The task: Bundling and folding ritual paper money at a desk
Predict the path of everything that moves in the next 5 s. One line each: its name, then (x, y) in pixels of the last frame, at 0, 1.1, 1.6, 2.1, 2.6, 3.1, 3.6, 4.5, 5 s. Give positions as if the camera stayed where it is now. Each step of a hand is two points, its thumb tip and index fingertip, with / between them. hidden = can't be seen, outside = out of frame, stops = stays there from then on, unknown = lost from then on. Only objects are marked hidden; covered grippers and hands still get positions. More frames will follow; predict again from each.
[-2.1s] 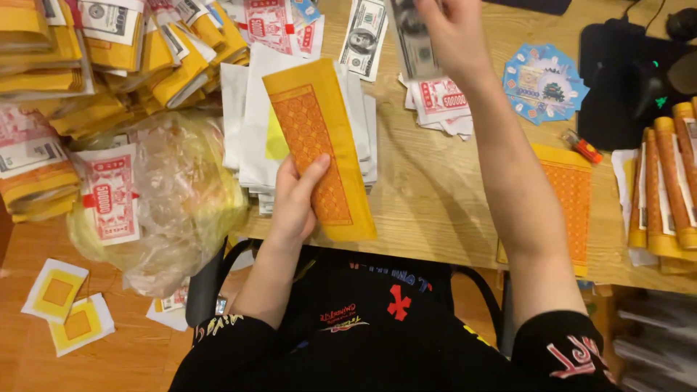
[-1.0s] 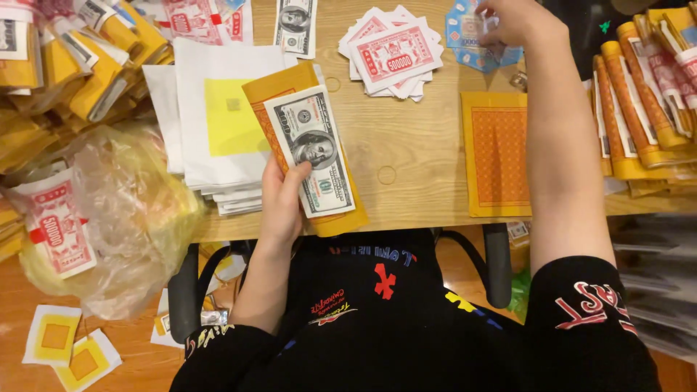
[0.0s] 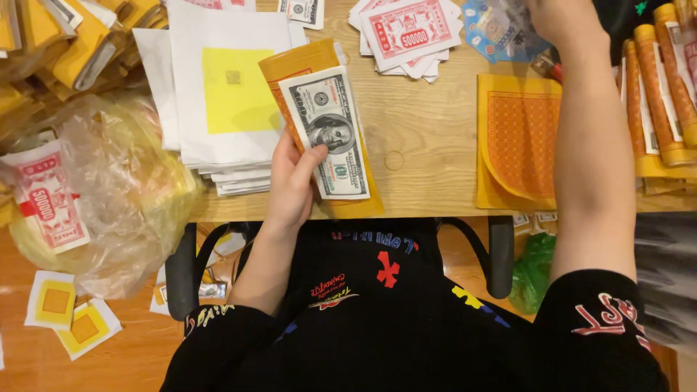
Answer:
orange patterned joss paper bundle: (321, 128) (330, 145) (325, 148) (320, 145) (367, 148) (374, 146) (374, 153) (366, 163) (388, 151)
imitation hundred-dollar note: (327, 134) (328, 160) (320, 155) (318, 143) (357, 138) (368, 144) (370, 150) (367, 156) (391, 151)
blue ritual banknote: hidden (347, 137) (343, 109) (340, 95) (361, 99) (384, 103) (411, 108) hidden hidden
red 500000 ritual banknote: (411, 29) (411, 29) (398, 55) (414, 75) (435, 102) (443, 134) (452, 147) (425, 197) (399, 170)
left hand: (323, 145)/(314, 111) (332, 166)/(329, 139) (321, 161)/(321, 130) (313, 151)/(313, 120) (351, 141)/(352, 116) (365, 150)/(345, 105) (361, 153)/(351, 109) (363, 162)/(354, 122) (373, 170)/(366, 136)

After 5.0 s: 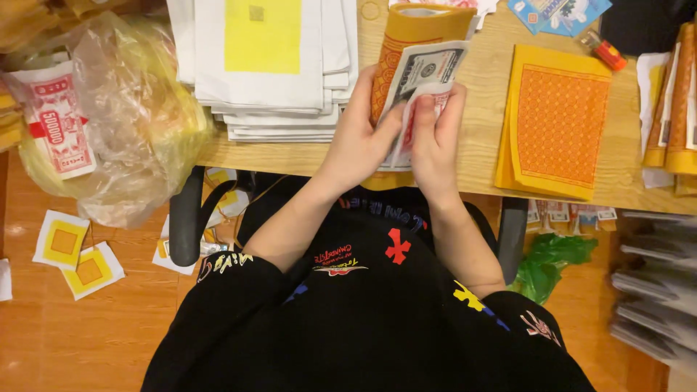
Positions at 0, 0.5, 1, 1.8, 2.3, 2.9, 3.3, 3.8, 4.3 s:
orange patterned joss paper bundle: (419, 87) (418, 94) (373, 96) (391, 122) (408, 139) (408, 131) (462, 107) (382, 87) (420, 132)
imitation hundred-dollar note: (423, 87) (422, 88) (381, 77) (397, 95) (408, 126) (413, 116) (453, 123) hidden hidden
red 500000 ritual banknote: (427, 114) (415, 121) (387, 118) (396, 137) (407, 159) (411, 150) (443, 146) (420, 72) hidden
left hand: (401, 104)/(398, 67) (413, 104)/(395, 89) (369, 90)/(370, 72) (384, 110)/(391, 88) (398, 132)/(407, 111) (404, 136)/(403, 111) (435, 149)/(407, 117) (389, 124)/(415, 138) (288, 95)/(326, 67)
right hand: (430, 96)/(431, 83) (432, 89)/(427, 99) (406, 122)/(409, 102) (424, 123)/(426, 118) (432, 129)/(425, 120) (417, 145)/(428, 119) (441, 134)/(470, 119) (420, 103)/(427, 77) (418, 129)/(442, 109)

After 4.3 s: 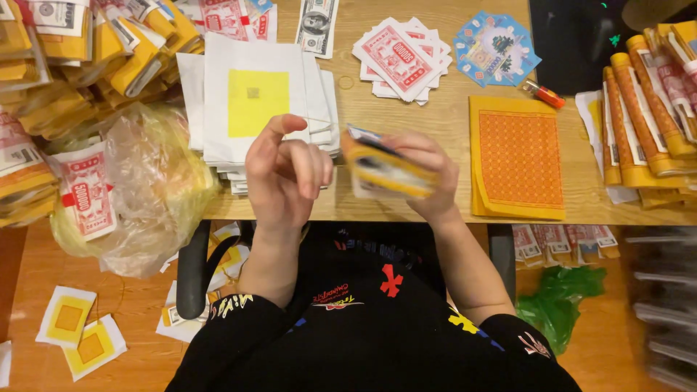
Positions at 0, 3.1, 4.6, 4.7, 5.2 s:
white joss paper with yellow square: (257, 102) (270, 97) hidden (442, 168) (449, 179)
orange patterned joss paper bundle: (516, 158) (516, 158) (443, 120) (485, 239) (466, 121)
left hand: (276, 146)/(304, 123) (233, 104)/(224, 115) (398, 163)/(419, 140) (412, 185)/(458, 172) (388, 161)/(369, 124)
right hand: (387, 167)/(402, 148) (636, 135)/(623, 137) (516, 146)/(504, 121) (559, 174)/(491, 128) (505, 170)/(512, 130)

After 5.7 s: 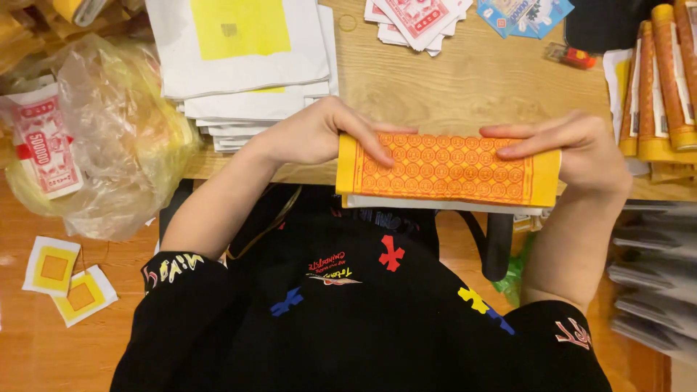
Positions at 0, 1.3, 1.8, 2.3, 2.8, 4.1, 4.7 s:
orange patterned joss paper bundle: (449, 169) (518, 94) (518, 106) (500, 85) (487, 80) (390, 103) (386, 82)
imitation hundred-dollar note: hidden hidden hidden hidden (479, 63) (388, 98) (376, 82)
blue ritual banknote: (525, 13) (525, 13) (525, 13) hidden hidden outside (507, 4)
right hand: (519, 161)/(510, 152) (529, 74)/(515, 61) (531, 82)/(524, 71) (530, 55)/(526, 47) (532, 37)/(524, 3) (539, 6)/(545, 30) outside

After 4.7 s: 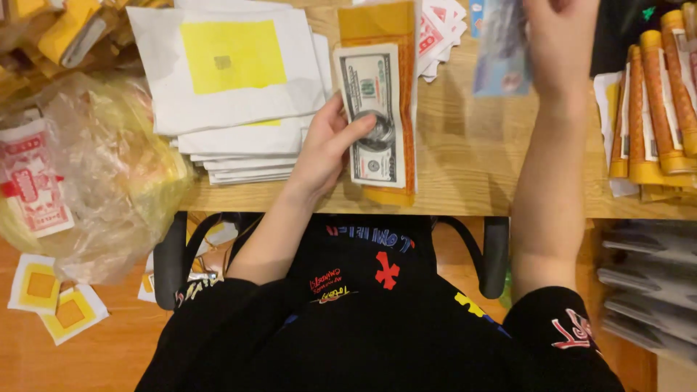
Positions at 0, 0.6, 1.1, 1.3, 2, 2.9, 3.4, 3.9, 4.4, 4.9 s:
orange patterned joss paper bundle: (379, 103) (341, 103) (324, 112) (321, 111) (346, 112) (356, 125) (382, 151) (489, 152) (301, 129) (322, 136)
imitation hundred-dollar note: (372, 118) (344, 130) (321, 125) (318, 125) (343, 113) (350, 126) (371, 157) (464, 171) (305, 152) (320, 156)
blue ritual banknote: (502, 46) (371, 79) (349, 61) (345, 61) hidden hidden hidden hidden hidden hidden
red 500000 ritual banknote: (430, 35) (430, 35) (392, 31) (396, 29) (427, 87) (387, 119) (384, 161) (466, 192) (326, 154) (343, 158)
left hand: (374, 117)/(371, 90) (344, 129)/(337, 106) (318, 126)/(315, 104) (316, 126)/(315, 102) (343, 112)/(342, 88) (348, 116)/(343, 93) (371, 142)/(379, 127) (445, 191)/(435, 143) (306, 144)/(306, 121) (320, 144)/(318, 118)
right hand: (512, 4)/(534, 35) (384, 86)/(369, 95) (403, 34)/(422, 3) (404, 31)/(425, 12) (440, 82)/(438, 41) (401, 140)/(413, 83) (401, 188)/(410, 143) (464, 172)/(488, 140) (356, 68)/(347, 45) (349, 92)/(351, 91)

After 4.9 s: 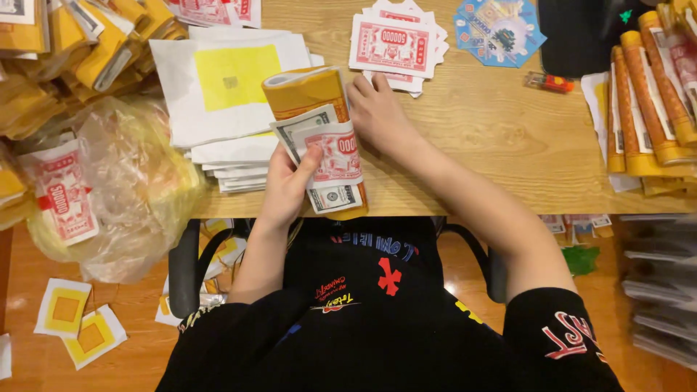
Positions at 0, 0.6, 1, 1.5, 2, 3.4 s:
orange patterned joss paper bundle: (319, 142) (328, 154) (362, 175) (363, 178) (335, 163) (425, 135)
imitation hundred-dollar note: (318, 159) (325, 173) (354, 192) (356, 193) (332, 179) (404, 161)
red 500000 ritual banknote: (335, 155) (339, 171) (367, 190) (369, 190) (347, 176) (404, 169)
left hand: (317, 148)/(315, 126) (327, 157)/(326, 150) (355, 178)/(351, 171) (360, 179)/(356, 170) (333, 164)/(335, 149) (370, 160)/(367, 114)
right hand: (346, 105)/(348, 105) (353, 163)/(349, 149) (377, 185)/(366, 164) (386, 171)/(382, 167) (413, 152)/(399, 114) (423, 153)/(444, 122)

